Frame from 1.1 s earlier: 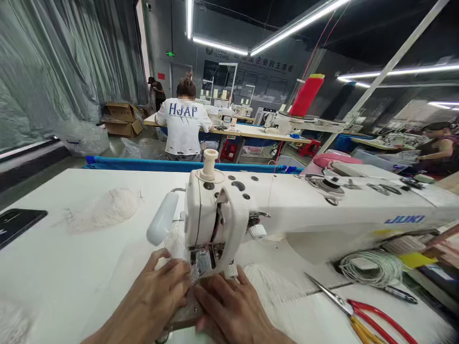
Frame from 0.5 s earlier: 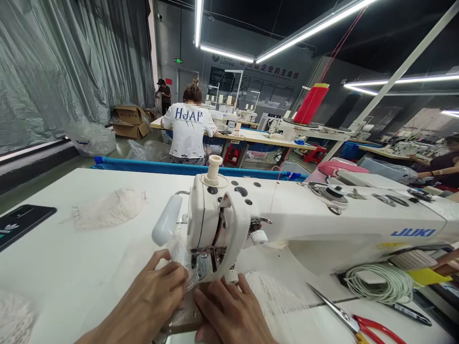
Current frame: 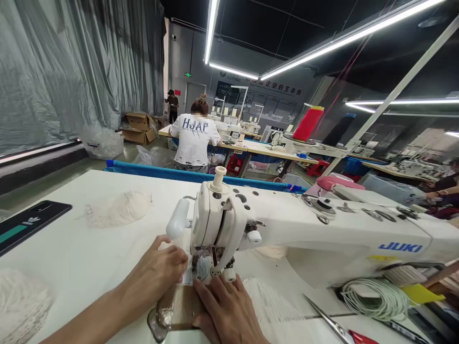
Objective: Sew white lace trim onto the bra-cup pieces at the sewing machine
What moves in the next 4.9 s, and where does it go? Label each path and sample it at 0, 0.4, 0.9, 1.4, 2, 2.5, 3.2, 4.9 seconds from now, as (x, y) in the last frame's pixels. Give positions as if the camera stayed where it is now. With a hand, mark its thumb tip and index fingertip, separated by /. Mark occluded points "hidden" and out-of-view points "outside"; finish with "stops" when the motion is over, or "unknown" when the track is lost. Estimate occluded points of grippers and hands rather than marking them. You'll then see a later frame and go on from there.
white lace-trimmed bra-cup piece: (179, 250) (173, 260) (186, 291) (183, 284) (185, 279) (183, 275) (185, 262) (190, 318)
left hand: (186, 267)/(189, 274) (186, 287)/(186, 286) (195, 297)/(197, 295) (190, 297)/(194, 303) (190, 301)/(192, 316) (190, 302)/(193, 312) (191, 291)/(202, 290) (171, 340)/(188, 329)
right hand: (193, 315)/(195, 280) (192, 321)/(192, 283) (194, 310)/(198, 281) (199, 305)/(199, 291) (199, 312)/(200, 306) (200, 321)/(196, 306) (202, 304)/(200, 291) (211, 304)/(203, 288)

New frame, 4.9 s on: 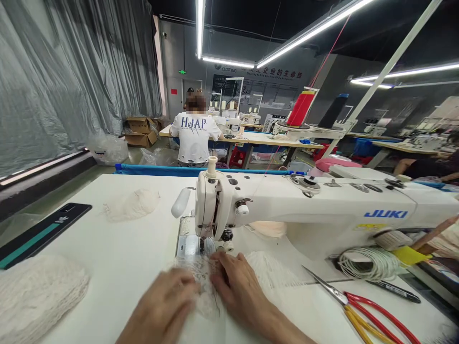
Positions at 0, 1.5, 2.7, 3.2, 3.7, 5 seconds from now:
white lace-trimmed bra-cup piece: (201, 287) (195, 281) (198, 260) (197, 259) (196, 257) (195, 255)
left hand: (186, 301)/(200, 293) (188, 257)/(198, 254) (212, 300)/(207, 281) (202, 272)/(202, 283) (196, 273)/(202, 284) (197, 280)/(206, 284)
right hand: (219, 277)/(210, 264) (199, 312)/(205, 281) (211, 278)/(211, 286) (209, 279)/(211, 286) (208, 290)/(206, 288) (206, 295)/(205, 287)

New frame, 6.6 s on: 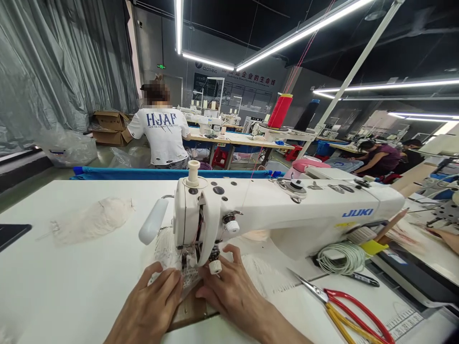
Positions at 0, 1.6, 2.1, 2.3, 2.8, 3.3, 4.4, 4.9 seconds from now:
white lace-trimmed bra-cup piece: (172, 258) (144, 267) outside outside hidden hidden (128, 309) (129, 307)
left hand: (177, 287)/(189, 283) (157, 295)/(159, 295) unknown
right hand: (196, 286)/(202, 278) (186, 330)/(190, 304) outside unknown

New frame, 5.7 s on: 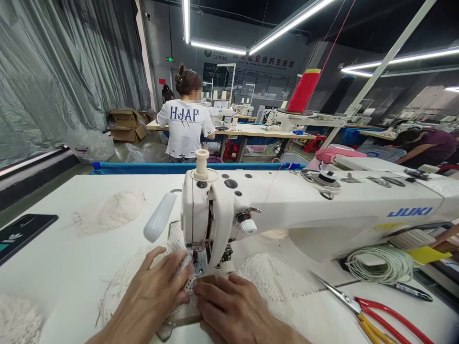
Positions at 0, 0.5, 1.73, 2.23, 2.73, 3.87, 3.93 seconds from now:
white lace-trimmed bra-cup piece: (143, 282) (155, 254) (155, 248) (136, 273) hidden (281, 297) (281, 297)
white lace-trimmed bra-cup piece: (274, 278) (274, 278) (274, 278) (274, 278) (339, 332) (198, 343) outside
left hand: (181, 274)/(192, 269) (184, 260)/(188, 266) (180, 261)/(193, 266) (165, 277)/(177, 259) unknown
right hand: (200, 310)/(201, 309) (194, 307)/(196, 289) (194, 315)/(196, 285) outside (380, 327)/(370, 337) (191, 324)/(189, 296) (189, 325)/(189, 307)

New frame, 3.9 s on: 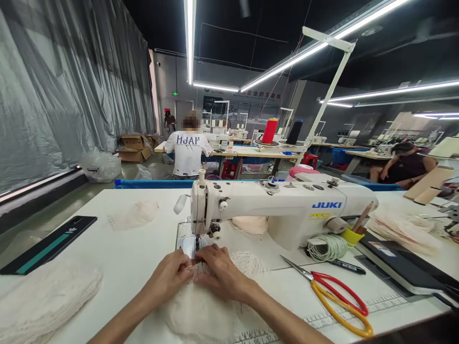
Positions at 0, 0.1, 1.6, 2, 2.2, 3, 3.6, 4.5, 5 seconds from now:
white lace-trimmed bra-cup piece: (201, 301) (201, 300) (205, 274) (200, 273) (198, 267) (198, 260) (198, 259) stops
left hand: (189, 269)/(189, 273) (191, 268)/(187, 277) (191, 263)/(202, 256) (189, 270)/(195, 252) (189, 253)/(187, 252) (195, 266)/(196, 271) (189, 257)/(193, 270) (192, 266)/(196, 278) (193, 268)/(194, 286)
right hand: (197, 277)/(196, 262) (196, 277)/(196, 267) (213, 253)/(210, 255) (211, 254)/(209, 263) (210, 248)/(206, 249) (197, 278)/(208, 275) (195, 271)/(204, 271) (208, 272)/(206, 283) (207, 272)/(207, 287)

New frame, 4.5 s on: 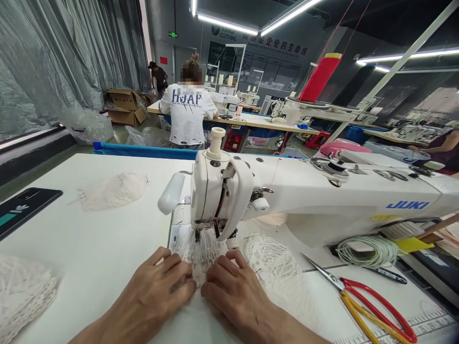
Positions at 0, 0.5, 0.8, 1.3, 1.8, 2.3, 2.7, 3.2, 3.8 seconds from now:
white lace-trimmed bra-cup piece: (199, 258) (199, 258) (199, 258) (200, 259) (199, 249) (189, 232) stops
left hand: (189, 276)/(194, 288) (190, 284)/(191, 303) (191, 284)/(195, 293) (193, 288)/(200, 288) (204, 292)/(203, 281) (192, 251)/(202, 248) (191, 254)/(203, 247) (194, 258)/(201, 248) (191, 260)/(199, 260)
right hand: (212, 283)/(208, 297) (211, 286)/(209, 303) (212, 287)/(209, 304) (211, 289)/(215, 307) (201, 340)/(205, 278) (196, 276)/(200, 238) (196, 281)/(201, 240) (193, 291)/(199, 254) (198, 307)/(203, 268)

